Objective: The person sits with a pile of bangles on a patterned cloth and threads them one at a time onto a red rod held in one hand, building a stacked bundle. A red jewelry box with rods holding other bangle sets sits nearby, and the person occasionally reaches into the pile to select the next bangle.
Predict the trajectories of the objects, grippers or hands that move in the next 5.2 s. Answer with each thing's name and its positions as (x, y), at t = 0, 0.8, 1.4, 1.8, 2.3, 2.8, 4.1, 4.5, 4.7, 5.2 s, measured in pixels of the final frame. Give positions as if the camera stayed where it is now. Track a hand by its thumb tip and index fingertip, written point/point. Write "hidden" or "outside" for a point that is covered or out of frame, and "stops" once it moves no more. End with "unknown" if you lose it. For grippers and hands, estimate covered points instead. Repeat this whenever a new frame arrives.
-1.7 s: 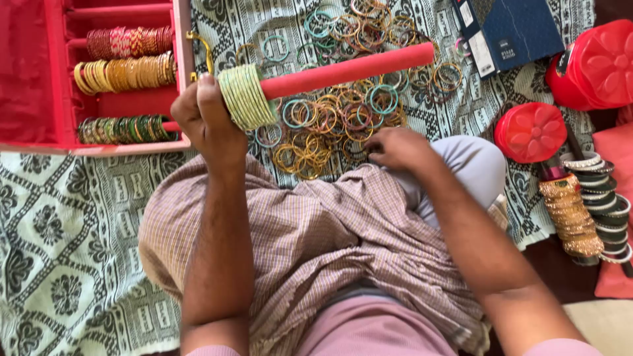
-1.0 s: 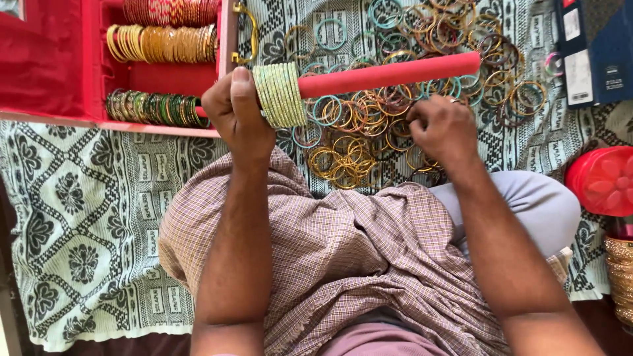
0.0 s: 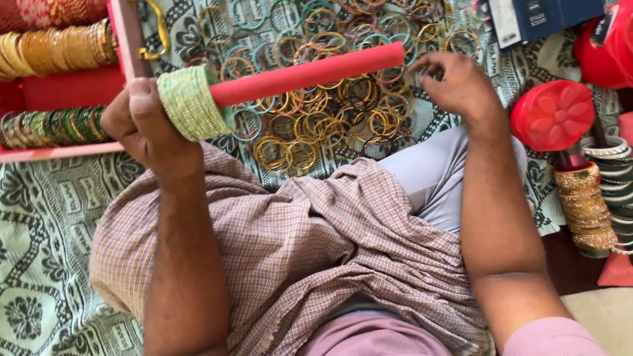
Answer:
red rod with pale green bangles: (267, 85) (270, 90) (270, 92) (267, 89) (291, 112) (281, 105) (287, 99) (292, 103) (292, 103) (284, 97)
left hand: (136, 90)/(172, 123) (145, 91)/(176, 119) (144, 95)/(177, 127) (143, 89)/(185, 115) (180, 92)/(197, 129) (169, 91)/(197, 121) (167, 89)/(196, 123) (177, 86)/(202, 121) (180, 83)/(200, 120) (165, 84)/(196, 114)
right hand: (416, 84)/(412, 71) (390, 110)/(421, 51) (371, 115)/(383, 83) (423, 78)/(412, 50) (356, 107)/(344, 79) (381, 53)/(393, 58) (407, 71)/(402, 36) (393, 72)/(381, 44) (389, 66)/(379, 44) (420, 68)/(424, 45)

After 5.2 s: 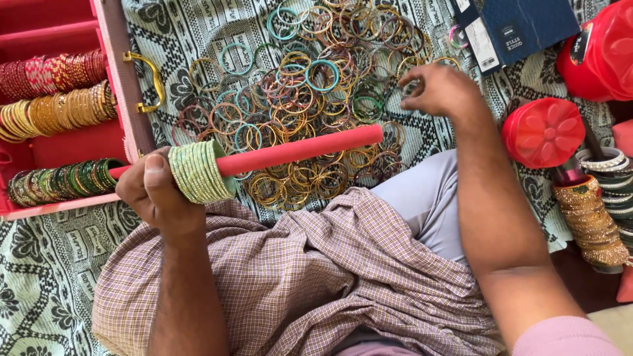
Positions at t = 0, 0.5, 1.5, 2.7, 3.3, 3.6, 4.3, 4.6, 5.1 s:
red rod with pale green bangles: (265, 157) (264, 158) (261, 161) (252, 153) (244, 125) (291, 130) (317, 144) stops
left hand: (151, 163)/(183, 181) (147, 162)/(176, 187) (145, 169)/(181, 185) (133, 163)/(176, 184) (128, 139)/(165, 162) (195, 141)/(222, 141) (245, 145)/(256, 164) (244, 145)/(256, 166) (236, 147)/(248, 172)
right hand: (399, 108)/(401, 86) (374, 121)/(377, 111) (367, 122)/(372, 107) (390, 101)/(389, 94) (378, 97)/(379, 85) (379, 69)/(376, 65) (278, 182)/(277, 127) (291, 182)/(294, 131) (310, 183)/(305, 107)

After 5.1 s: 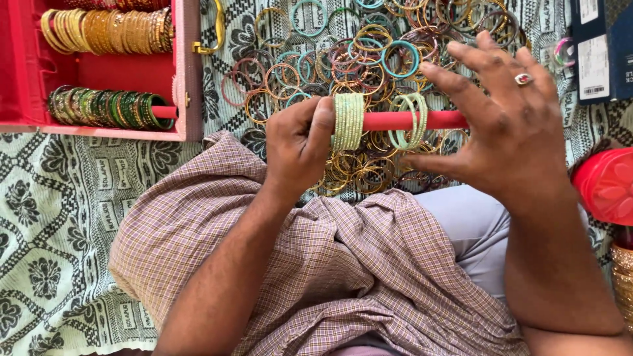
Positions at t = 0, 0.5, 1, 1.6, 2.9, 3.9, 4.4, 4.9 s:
red rod with pale green bangles: (420, 121) (422, 127) (421, 130) (415, 125) (415, 132) (440, 98) (397, 71) (409, 67)
left hand: (327, 100)/(327, 131) (342, 104)/(340, 125) (345, 108)/(343, 130) (337, 104)/(332, 134) (340, 108)/(337, 133) (342, 85)/(338, 113) (300, 76)/(312, 110) (289, 69)/(293, 109)
right hand: (400, 165)/(428, 73) (359, 149)/(377, 90) (362, 152)/(376, 99) (385, 160)/(404, 96) (355, 154)/(379, 99) (502, 79)/(508, 87) (540, 58)/(524, 70) (480, 173)/(478, 174)

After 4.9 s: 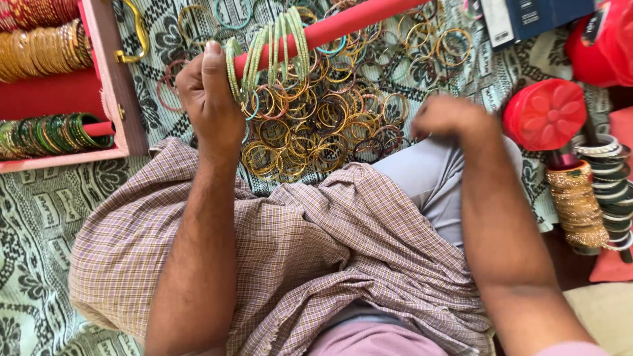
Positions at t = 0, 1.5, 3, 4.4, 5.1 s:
red rod with pale green bangles: (318, 34) (340, 131) (326, 146) (351, 150) (218, 60)
left hand: (207, 53)/(222, 95) (252, 102)/(242, 134) (269, 114)/(269, 135) (280, 115)/(289, 142) (63, 75)/(114, 116)
right hand: (414, 130)/(413, 133) outside (287, 90)/(263, 53) (342, 55)/(332, 51) (236, 165)/(238, 151)

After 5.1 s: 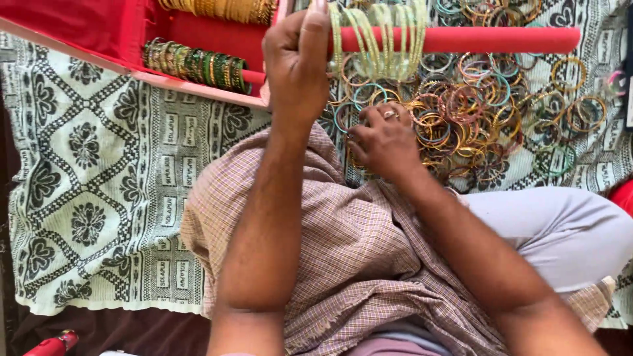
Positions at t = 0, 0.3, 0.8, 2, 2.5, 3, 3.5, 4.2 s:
red rod with pale green bangles: (443, 40) (451, 48) (519, 80) (483, 90) (518, 117) (527, 123) (453, 35) outside
thin teal bangle: (348, 118) (353, 117) (530, 110) (602, 101) (483, 117) (461, 121) (371, 59) (343, 36)
left hand: (314, 10)/(318, 59) (325, 13)/(331, 58) (384, 48)/(390, 92) (399, 60)/(406, 90) (426, 79)/(424, 111) (438, 86)/(426, 122) (324, 10)/(329, 65) (287, 2)/(309, 48)
right hand: (347, 144)/(353, 134) (351, 138)/(358, 133) (558, 106)/(557, 86) (623, 133)/outside (493, 144)/(505, 85) (471, 158)/(490, 76) (441, 104)/(443, 82) outside

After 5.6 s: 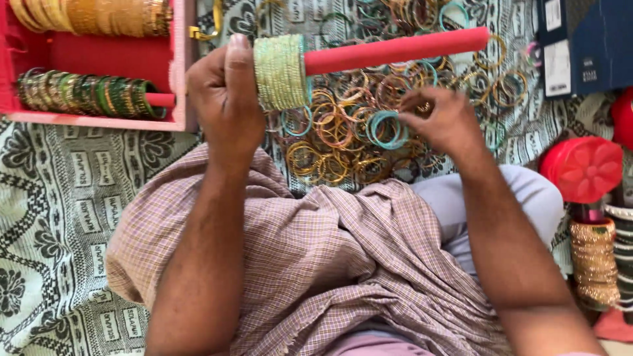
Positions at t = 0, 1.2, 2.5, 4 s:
red rod with pale green bangles: (358, 56) (361, 47) (361, 70) (386, 100)
thin teal bangle: (302, 71) (292, 65) (299, 78) (337, 98)
turquoise bangle: hidden hidden (427, 107) (437, 98)
left hand: (234, 46)/(243, 96) (220, 41)/(242, 88) (243, 51)/(253, 96) (293, 69)/(307, 99)
right hand: (403, 118)/(405, 105) (407, 130)/(410, 121) (427, 134)/(432, 85) (420, 138)/(436, 64)

